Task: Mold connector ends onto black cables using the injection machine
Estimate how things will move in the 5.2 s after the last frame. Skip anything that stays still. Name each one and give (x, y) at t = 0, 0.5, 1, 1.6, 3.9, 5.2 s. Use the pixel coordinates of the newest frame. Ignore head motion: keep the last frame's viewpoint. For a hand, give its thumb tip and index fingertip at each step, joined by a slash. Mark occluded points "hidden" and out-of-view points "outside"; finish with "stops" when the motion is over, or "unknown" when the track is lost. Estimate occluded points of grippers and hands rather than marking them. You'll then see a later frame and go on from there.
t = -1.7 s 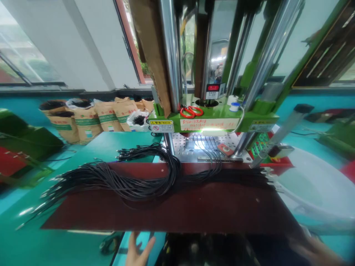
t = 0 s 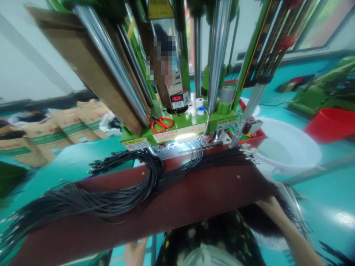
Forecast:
left hand: (149, 225)/(144, 221) (150, 257)/(149, 242) (223, 158)/(221, 151) (226, 158)/(225, 158) (247, 166)/(243, 177) (251, 165)/(243, 169)
right hand: (253, 195)/(254, 188) (264, 188)/(261, 180) (257, 175)/(250, 171) (253, 175)/(247, 173) unknown

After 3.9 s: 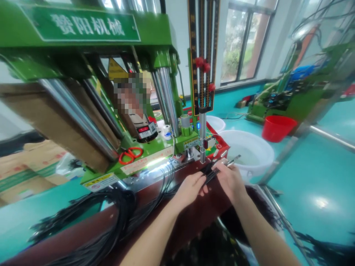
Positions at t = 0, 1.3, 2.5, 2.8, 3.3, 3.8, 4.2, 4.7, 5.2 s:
metal connector jig bar: hidden hidden hidden hidden (179, 170) (197, 177) (198, 175) (196, 174) (193, 175)
small bunch of black cables: (211, 175) (210, 171) (194, 208) (191, 205) (185, 199) (192, 201) stops
left hand: (206, 176)/(206, 187) (207, 174)/(204, 179) (202, 195)/(207, 205) (195, 185)/(199, 193) (188, 182)/(191, 189) (202, 189)/(197, 193) (201, 187)/(200, 194) (203, 192)/(201, 196) (198, 188)/(198, 194)

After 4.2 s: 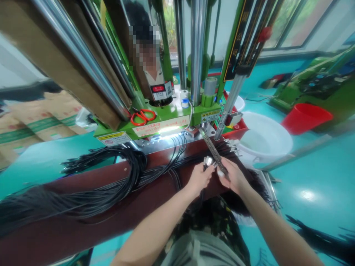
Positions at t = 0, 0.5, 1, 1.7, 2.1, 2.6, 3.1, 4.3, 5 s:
metal connector jig bar: (214, 151) (211, 150) (207, 150) (206, 153) (207, 152) (202, 155) stops
small bunch of black cables: (205, 176) (205, 176) (202, 176) (200, 187) stops
left hand: (216, 164)/(212, 170) (215, 168)/(212, 172) (212, 165)/(209, 169) (212, 165)/(204, 170) (199, 157)/(202, 165) (206, 163)/(205, 172) (194, 156)/(194, 161) (191, 155)/(191, 162) (195, 156)/(192, 163)
right hand: (220, 158)/(216, 161) (219, 160)/(213, 157) (216, 162)/(211, 157) (214, 166)/(211, 157) (216, 164)/(213, 157) (213, 168)/(209, 159) (215, 166)/(210, 158) stops

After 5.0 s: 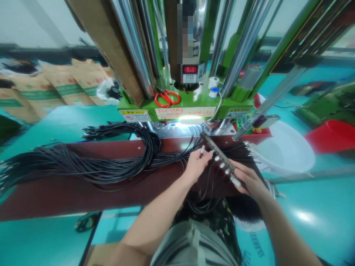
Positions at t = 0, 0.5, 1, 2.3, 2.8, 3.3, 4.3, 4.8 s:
metal connector jig bar: (220, 155) (219, 157) (218, 157) (198, 144) stops
small bunch of black cables: (194, 141) (194, 141) (194, 141) (194, 141) (194, 141) (194, 141) (197, 131) (196, 128)
small bunch of black cables: (210, 185) (208, 185) (208, 184) (199, 165) stops
left hand: (213, 152)/(208, 158) (210, 150)/(207, 158) (207, 149)/(203, 160) (186, 142)/(187, 146) (185, 145)/(188, 147) (185, 146)/(188, 147) (192, 123)/(195, 123) (194, 120)/(195, 113)
right hand: (234, 169)/(225, 159) (230, 171)/(224, 161) (232, 171)/(224, 161) (212, 144)/(207, 144) unknown

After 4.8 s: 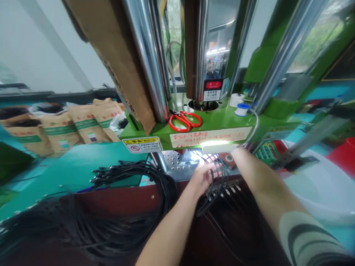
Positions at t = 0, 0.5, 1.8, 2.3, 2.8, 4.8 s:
metal connector jig bar: hidden hidden (221, 178) (213, 182) (210, 178) (210, 178)
small bunch of black cables: (216, 171) (233, 182) hidden hidden (154, 185) hidden
small bunch of black cables: (230, 214) (230, 214) (230, 214) (230, 214) (230, 214) (217, 173)
left hand: (215, 164)/(214, 155) (227, 167)/(234, 168) unknown

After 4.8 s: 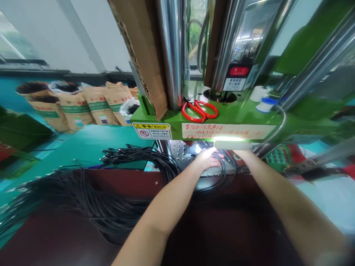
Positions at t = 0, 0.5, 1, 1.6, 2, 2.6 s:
left hand: (217, 148)/(219, 150) (199, 148)/(198, 144) (208, 144)/(204, 142) (209, 144)/(207, 142) (210, 146)/(209, 146) (214, 147)/(211, 139)

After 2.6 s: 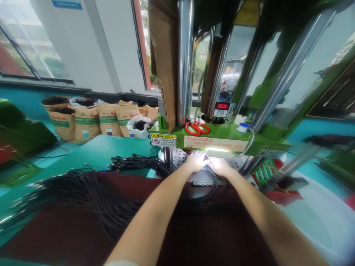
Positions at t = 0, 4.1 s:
small bunch of black cables: (212, 180) (215, 188)
left hand: (209, 160)/(207, 154) (140, 265)/(136, 255)

